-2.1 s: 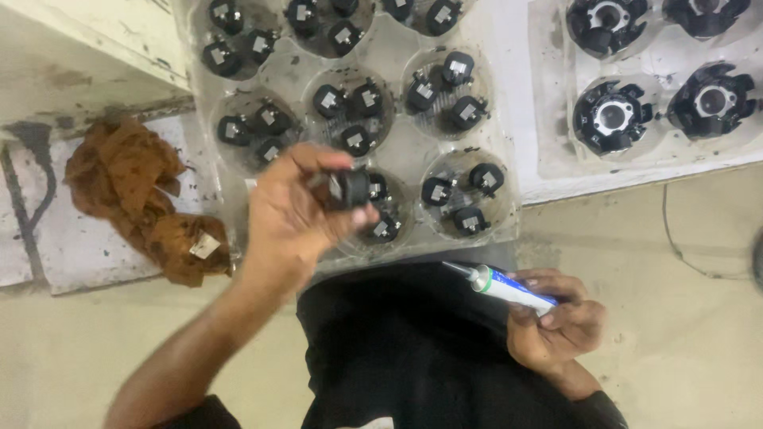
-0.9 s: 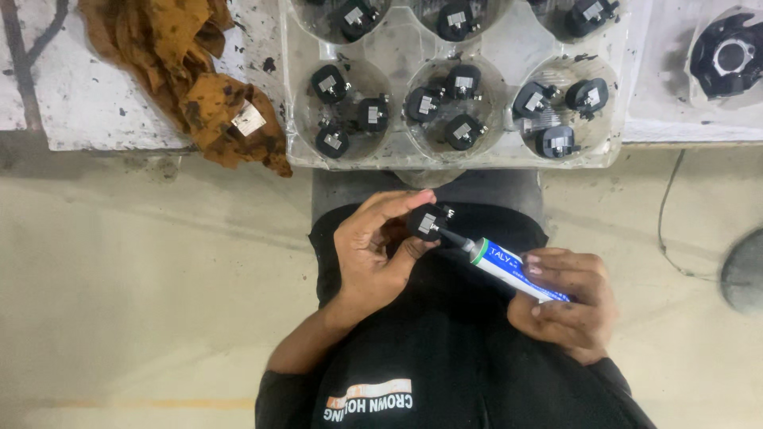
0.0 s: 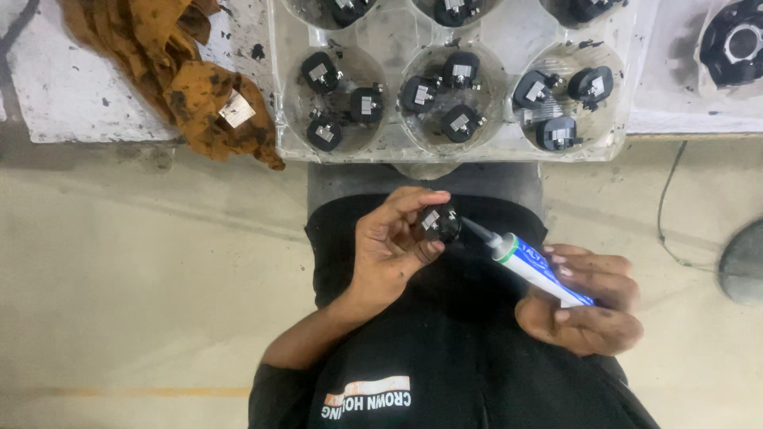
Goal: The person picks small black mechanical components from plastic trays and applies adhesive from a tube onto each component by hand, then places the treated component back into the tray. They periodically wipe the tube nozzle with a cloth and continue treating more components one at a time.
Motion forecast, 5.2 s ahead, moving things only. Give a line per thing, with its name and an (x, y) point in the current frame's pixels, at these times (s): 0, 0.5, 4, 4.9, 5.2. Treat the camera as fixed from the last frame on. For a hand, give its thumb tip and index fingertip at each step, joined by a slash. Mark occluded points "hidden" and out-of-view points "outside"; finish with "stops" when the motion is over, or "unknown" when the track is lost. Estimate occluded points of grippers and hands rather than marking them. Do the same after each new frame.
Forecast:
blue and white adhesive tube: (533, 269) (529, 267) (611, 205) (555, 256) (553, 257)
small black coil component: hidden hidden outside (459, 203) (468, 202)
left hand: (444, 244)/(442, 196) (437, 252)/(451, 211) outside (468, 216)/(463, 170) (471, 220)/(473, 169)
right hand: (549, 275)/(573, 302) (523, 287)/(564, 303) (607, 211)/(645, 239) (563, 276)/(590, 290) (581, 270)/(582, 291)

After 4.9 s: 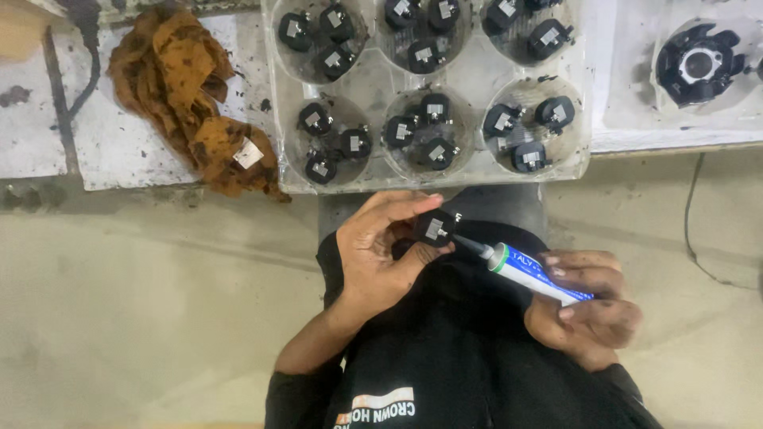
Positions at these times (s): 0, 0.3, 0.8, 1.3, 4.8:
blue and white adhesive tube: (532, 273) (531, 274) (538, 272) (541, 271) (601, 243)
small black coil component: (435, 228) (444, 226) (449, 220) (449, 216) hidden
left hand: (445, 239)/(435, 197) (450, 243)/(444, 197) (459, 239)/(452, 191) (464, 237)/(456, 188) outside
right hand: (540, 292)/(568, 305) (556, 285)/(562, 306) (558, 293)/(566, 304) (565, 287)/(574, 306) (613, 254)/(654, 271)

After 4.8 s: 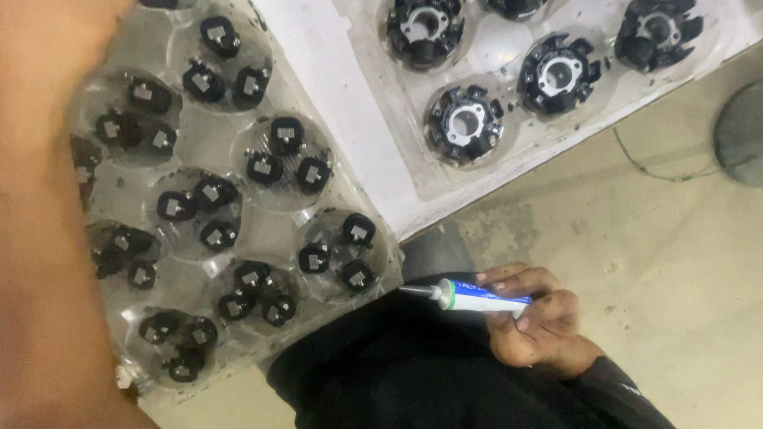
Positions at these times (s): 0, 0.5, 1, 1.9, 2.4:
blue and white adhesive tube: (477, 298) (437, 350) (427, 363) (421, 368) (427, 370)
small black coil component: hidden (298, 360) (309, 364) (310, 363) (322, 363)
left hand: (136, 15)/outside (325, 366)/(286, 332) (328, 369)/(292, 340) (332, 373)/(293, 340) (343, 376)/(312, 335)
right hand: (492, 304)/(529, 311) (451, 362)/(482, 364) (436, 376)/(471, 381) (430, 394)/(462, 388) (429, 385)/(468, 392)

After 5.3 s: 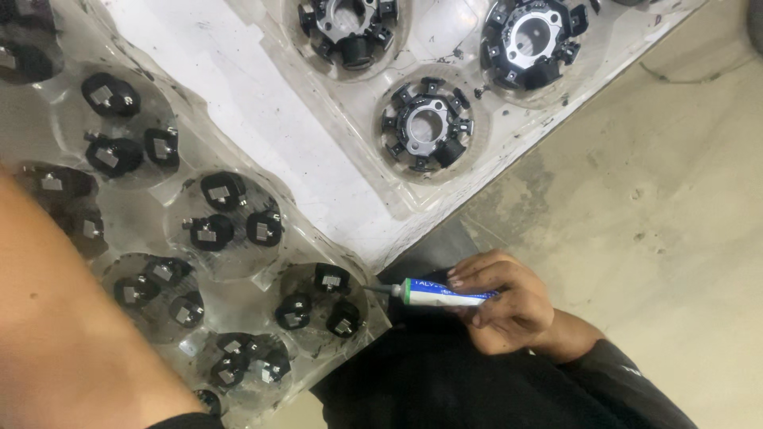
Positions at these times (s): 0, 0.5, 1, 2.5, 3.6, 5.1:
blue and white adhesive tube: (441, 294) (443, 287) (477, 312) (463, 348) (465, 351) (634, 233)
small black coil component: hidden hidden (15, 139) (337, 371) (358, 375) hidden
right hand: (459, 302)/(481, 312) (465, 299)/(482, 305) (490, 315)/(529, 322) (480, 340)/(506, 379) (473, 342)/(511, 377) (631, 246)/outside

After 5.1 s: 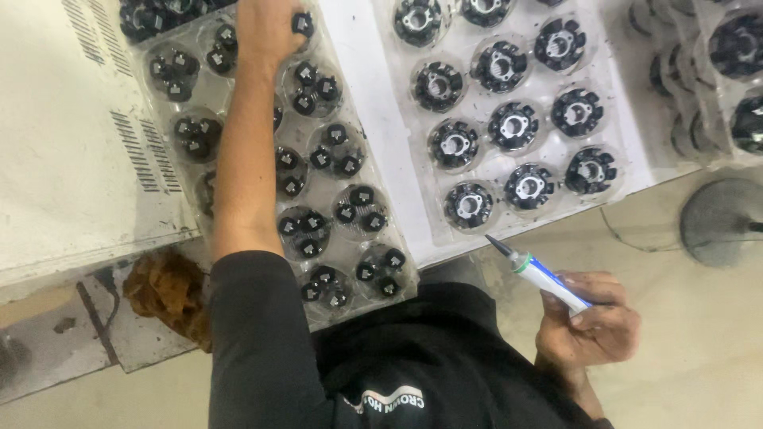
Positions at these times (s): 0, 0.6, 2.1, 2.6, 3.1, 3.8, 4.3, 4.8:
blue and white adhesive tube: (548, 281) (696, 254) outside (762, 113) (724, 141) (718, 212) (700, 229) (713, 231)
black stator with metal hub: (438, 86) (438, 86) (438, 86) (438, 86) (537, 96) (690, 91) (675, 85) (643, 97)
right hand: (546, 285)/(588, 312) (699, 255)/outside outside outside (739, 150)/outside (755, 256)/outside (714, 234)/outside (730, 235)/outside

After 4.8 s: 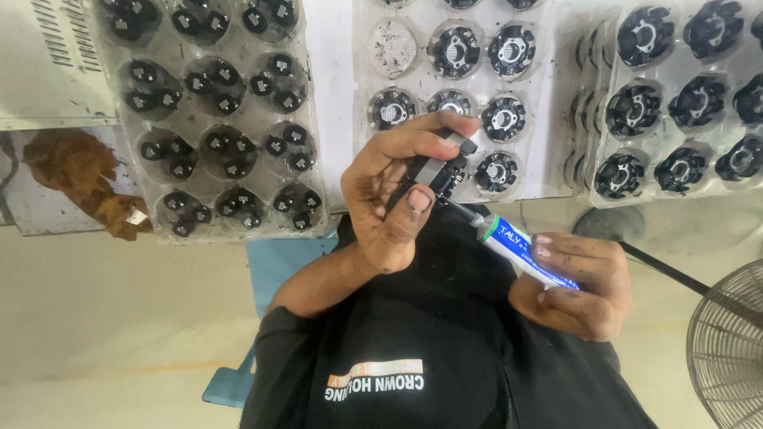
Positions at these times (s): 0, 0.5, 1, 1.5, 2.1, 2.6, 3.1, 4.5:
blue and white adhesive tube: (522, 253) (532, 246) (533, 248) (517, 221) (544, 213) (548, 214) (502, 229) (516, 276)
black stator with metal hub: (429, 176) (427, 172) (436, 173) (429, 149) (400, 56) stops
black stator with metal hub: outside outside outside outside outside (419, 7) (469, 160) (466, 227)
left hand: (424, 192)/(442, 155) (373, 166)/(414, 140) (381, 156)/(428, 132) (376, 120)/(425, 109) (397, 32)/(401, 20) (418, 18)/(402, 10) (405, 180)/(432, 122) (399, 206)/(437, 180)
right hand: (530, 258)/(561, 287) (534, 258)/(570, 285) (529, 256)/(566, 289) (538, 231)/(559, 254) (548, 208)/(573, 246) (548, 218)/(578, 245) (511, 233)/(537, 259) (534, 279)/(550, 308)

